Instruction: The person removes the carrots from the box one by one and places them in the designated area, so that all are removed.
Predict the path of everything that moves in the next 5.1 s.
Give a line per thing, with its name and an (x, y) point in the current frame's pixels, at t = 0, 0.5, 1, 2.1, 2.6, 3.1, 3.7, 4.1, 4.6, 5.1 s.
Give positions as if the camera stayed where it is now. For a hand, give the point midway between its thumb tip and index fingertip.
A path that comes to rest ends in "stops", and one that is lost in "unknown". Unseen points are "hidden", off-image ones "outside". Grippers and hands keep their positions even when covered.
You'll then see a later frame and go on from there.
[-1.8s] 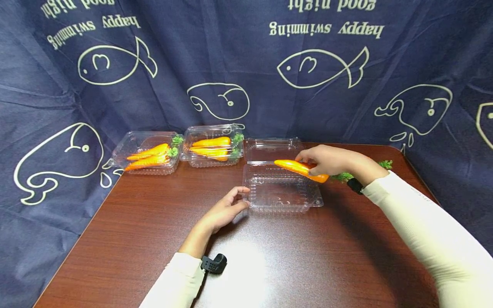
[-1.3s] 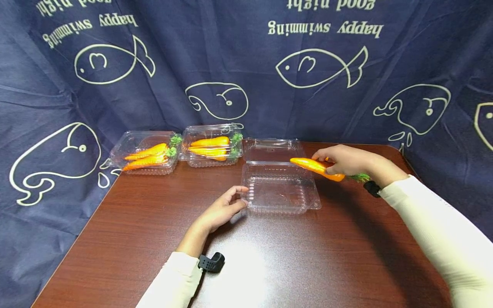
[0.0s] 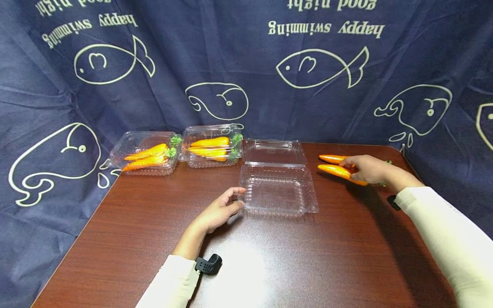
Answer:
orange toy carrot: (346, 175) (350, 172) (350, 171) (359, 171) stops
left hand: (249, 198) (249, 198) (250, 198) (250, 198) (251, 197) (252, 194) (234, 159) (231, 140) (233, 144) (233, 147)
right hand: (351, 173) (356, 173) (358, 171) (350, 156) (319, 170) (314, 178) stops

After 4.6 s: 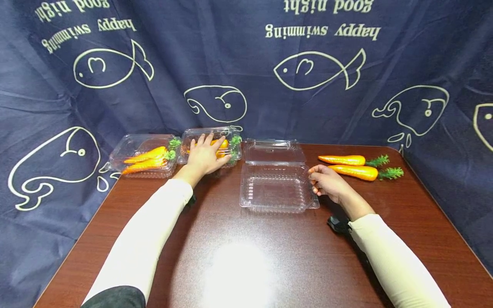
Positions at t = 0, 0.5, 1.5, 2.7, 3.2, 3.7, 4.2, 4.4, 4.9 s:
clear plastic clamshell box: (277, 177) (276, 177) (279, 176) (274, 175) (269, 174) (262, 173) (256, 173) (253, 172) (250, 172)
clear plastic clamshell box: (211, 147) (210, 149) (206, 165) (196, 191) (190, 199) (182, 208) (173, 220) (169, 224) (167, 225)
orange toy carrot: (220, 144) (219, 146) (212, 162) (204, 184) (199, 191) (192, 201) (184, 210) (181, 213) (180, 215)
orange toy carrot: hidden hidden hidden (207, 203) (202, 211) (194, 221) (185, 231) (182, 235) (182, 238)
left hand: (232, 146) (232, 149) (229, 169) (221, 197) (216, 207) (208, 218) (198, 230) (195, 234) (195, 237)
right hand: (314, 176) (314, 177) (315, 177) (311, 175) (305, 172) (299, 172) (292, 171) (290, 171) (285, 170)

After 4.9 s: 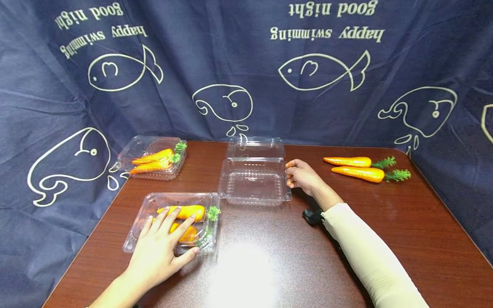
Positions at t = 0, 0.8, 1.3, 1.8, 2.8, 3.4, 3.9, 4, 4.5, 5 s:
clear plastic clamshell box: (255, 172) (243, 172) (228, 172) (217, 172) (206, 172) stops
clear plastic clamshell box: (174, 222) (175, 227) (186, 228) (201, 229) (225, 234) (248, 237) (270, 236) (275, 236) (282, 225) (283, 210)
orange toy carrot: (186, 213) (187, 217) (197, 217) (211, 219) (232, 222) (252, 225) (269, 224) (273, 224) (283, 215) (281, 203)
orange toy carrot: (188, 234) (188, 240) (199, 241) (215, 243) (237, 247) (260, 250) (281, 250) (284, 249) (284, 236) (278, 220)
left hand: (201, 234) (200, 240) (213, 242) (231, 244) (254, 249) (277, 253) (298, 252) (302, 251) (298, 235) (249, 210)
right hand: (290, 170) (278, 171) (264, 171) (251, 171) (242, 171) (273, 188) (289, 211) (293, 210) (304, 203) (304, 189)

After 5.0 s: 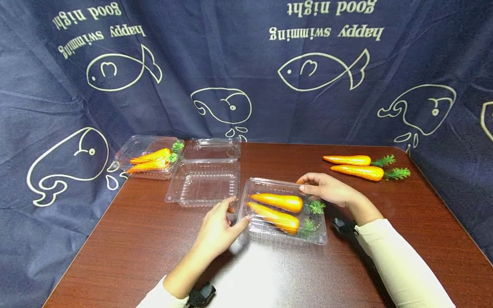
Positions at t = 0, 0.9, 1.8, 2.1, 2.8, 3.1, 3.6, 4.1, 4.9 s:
clear plastic clamshell box: (283, 210) (285, 198) (285, 198) (285, 197) stops
orange toy carrot: (280, 202) (280, 192) stops
orange toy carrot: (277, 219) (279, 207) stops
left hand: (248, 209) (256, 213) (257, 219) (257, 218) (258, 219) (256, 214) stops
right hand: (303, 188) (302, 176) (303, 175) (302, 175) (304, 175) (308, 171) (334, 184) (329, 208) (325, 215)

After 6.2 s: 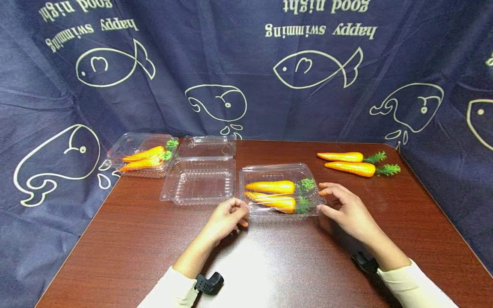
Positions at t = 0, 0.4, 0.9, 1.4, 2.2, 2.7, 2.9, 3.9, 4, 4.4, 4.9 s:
clear plastic clamshell box: (280, 190) (280, 190) (280, 189) (280, 187) (277, 180) (277, 176) (278, 176) (275, 178) (275, 178) (275, 182) (276, 183)
right hand: (324, 202) (325, 201) (326, 186) (323, 175) (324, 155) (320, 143) (319, 139) (306, 149) (306, 153) (305, 157) (299, 152)

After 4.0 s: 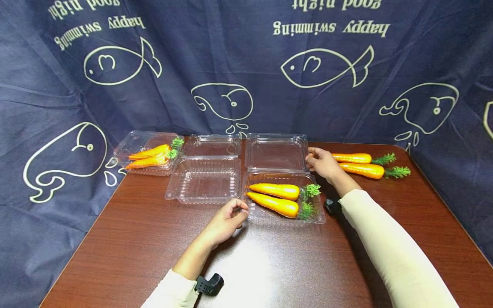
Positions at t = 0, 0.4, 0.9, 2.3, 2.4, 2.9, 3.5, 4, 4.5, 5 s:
orange toy carrot: (279, 191) (279, 191) (279, 191) (279, 191) (279, 191) (277, 190) (277, 192) (277, 189) (279, 184) (285, 178)
right hand: (312, 153) (311, 158) (306, 152) (278, 183) (277, 184) (276, 189) (278, 193) (278, 187) (281, 182) (291, 177)

